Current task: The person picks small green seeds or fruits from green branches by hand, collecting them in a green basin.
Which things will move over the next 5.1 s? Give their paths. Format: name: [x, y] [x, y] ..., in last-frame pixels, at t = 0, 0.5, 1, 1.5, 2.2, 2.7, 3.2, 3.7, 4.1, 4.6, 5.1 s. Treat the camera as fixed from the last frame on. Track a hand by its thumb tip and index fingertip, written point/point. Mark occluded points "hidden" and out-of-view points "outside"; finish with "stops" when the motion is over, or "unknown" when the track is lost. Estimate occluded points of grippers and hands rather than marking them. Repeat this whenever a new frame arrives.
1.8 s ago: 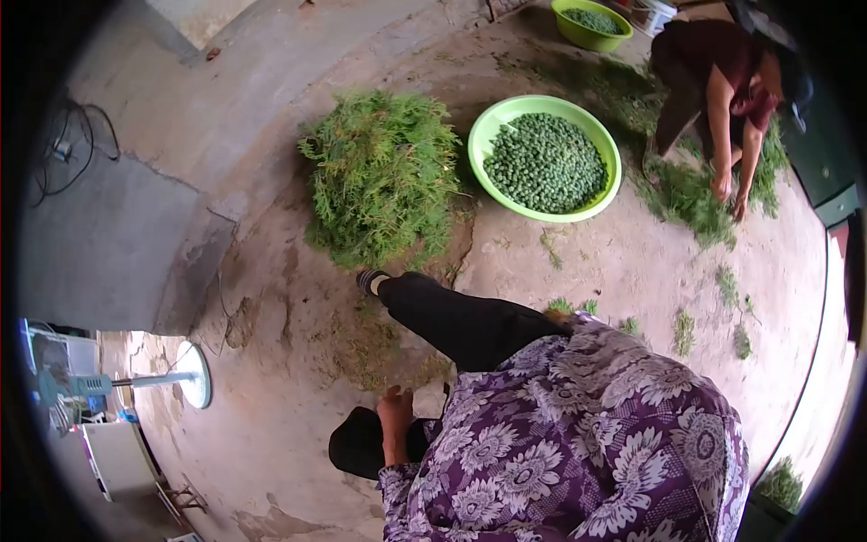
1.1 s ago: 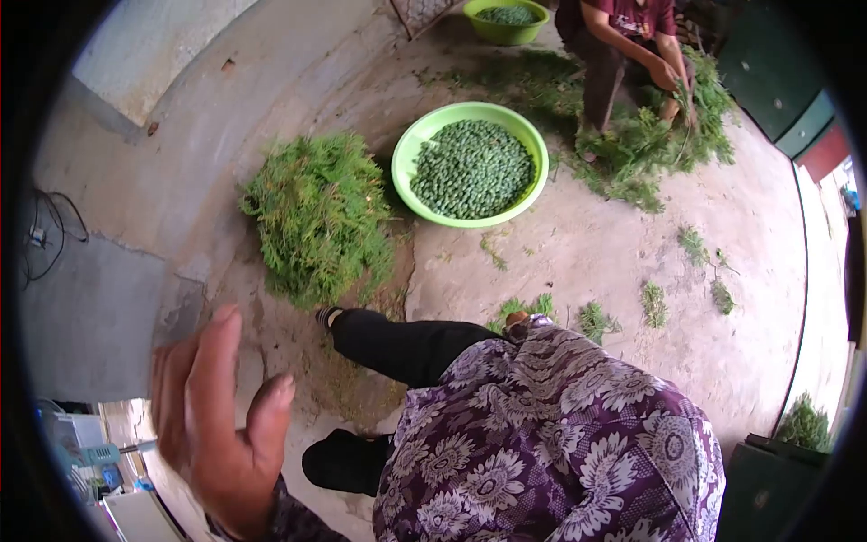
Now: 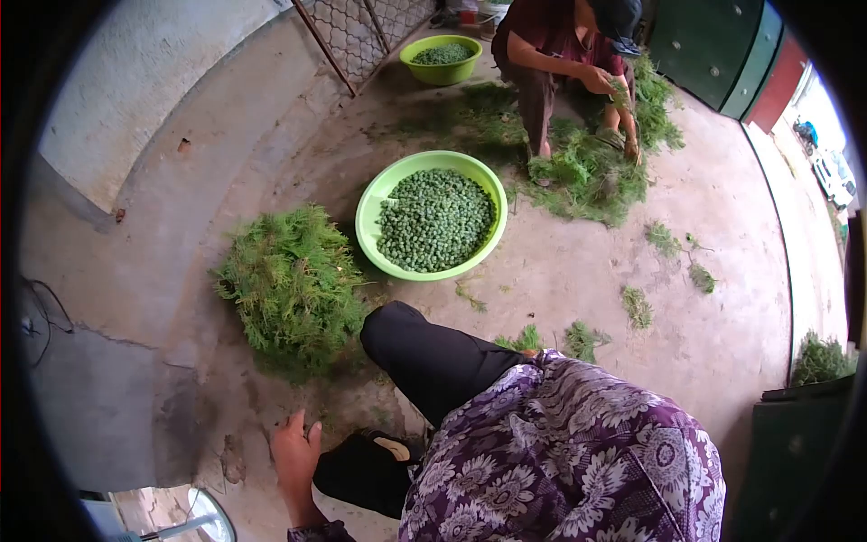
left hand: [317, 428]/[302, 412] [353, 414]/[345, 409] [389, 423]/[382, 424] [433, 434]/[422, 433] [430, 437]/[424, 439] [428, 443]/[427, 443] [436, 439]/[428, 436] [433, 440]/[423, 436] [433, 440]/[423, 435] stops
right hand: [503, 374]/[504, 372] [551, 352]/[554, 350] [512, 327]/[514, 325] [395, 406]/[393, 396] [428, 409]/[426, 403] stops

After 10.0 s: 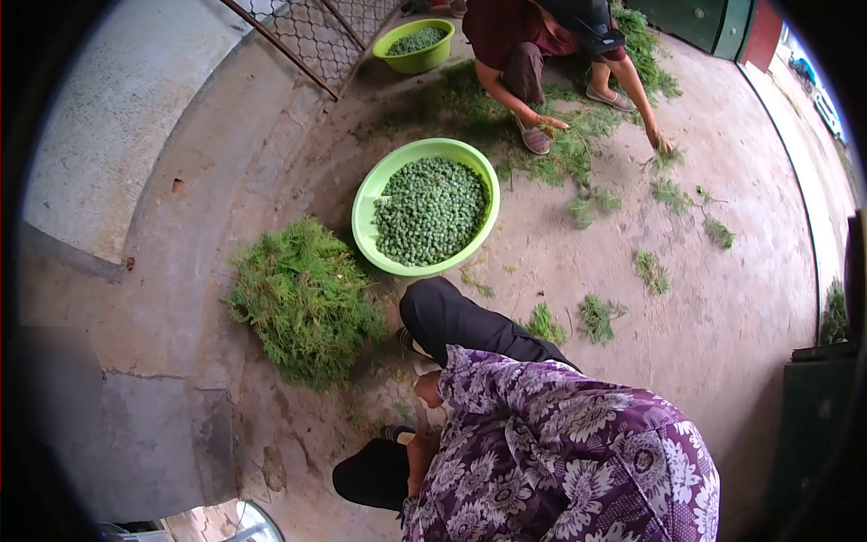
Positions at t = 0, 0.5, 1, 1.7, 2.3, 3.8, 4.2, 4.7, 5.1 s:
left hand: [439, 433]/[428, 430] [439, 438]/[434, 434] [437, 432]/[428, 427] [438, 429]/[428, 425] [441, 433]/[430, 429] [438, 432]/[429, 428] [432, 429]/[426, 422] [428, 428]/[415, 421] [415, 424]/[404, 419]

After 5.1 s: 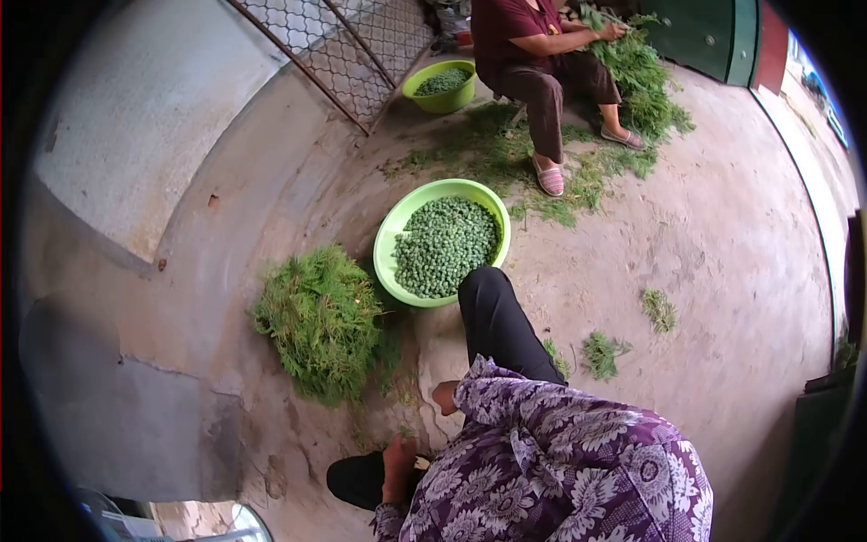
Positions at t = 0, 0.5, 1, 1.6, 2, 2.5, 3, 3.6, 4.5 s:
left hand: [411, 441]/[402, 436] [419, 395]/[408, 384] [380, 349]/[398, 342] [379, 367]/[395, 360] [389, 366]/[401, 362] [395, 365]/[406, 365] [414, 372]/[416, 373] [417, 376]/[417, 376] [438, 389]/[430, 383]
right hand: [448, 410]/[449, 403] [429, 409]/[427, 403] [463, 396]/[461, 392] [460, 403]/[459, 398] [449, 405]/[446, 400] [449, 410]/[445, 405] [448, 407]/[450, 401] [450, 407]/[450, 401] [451, 405]/[441, 403]

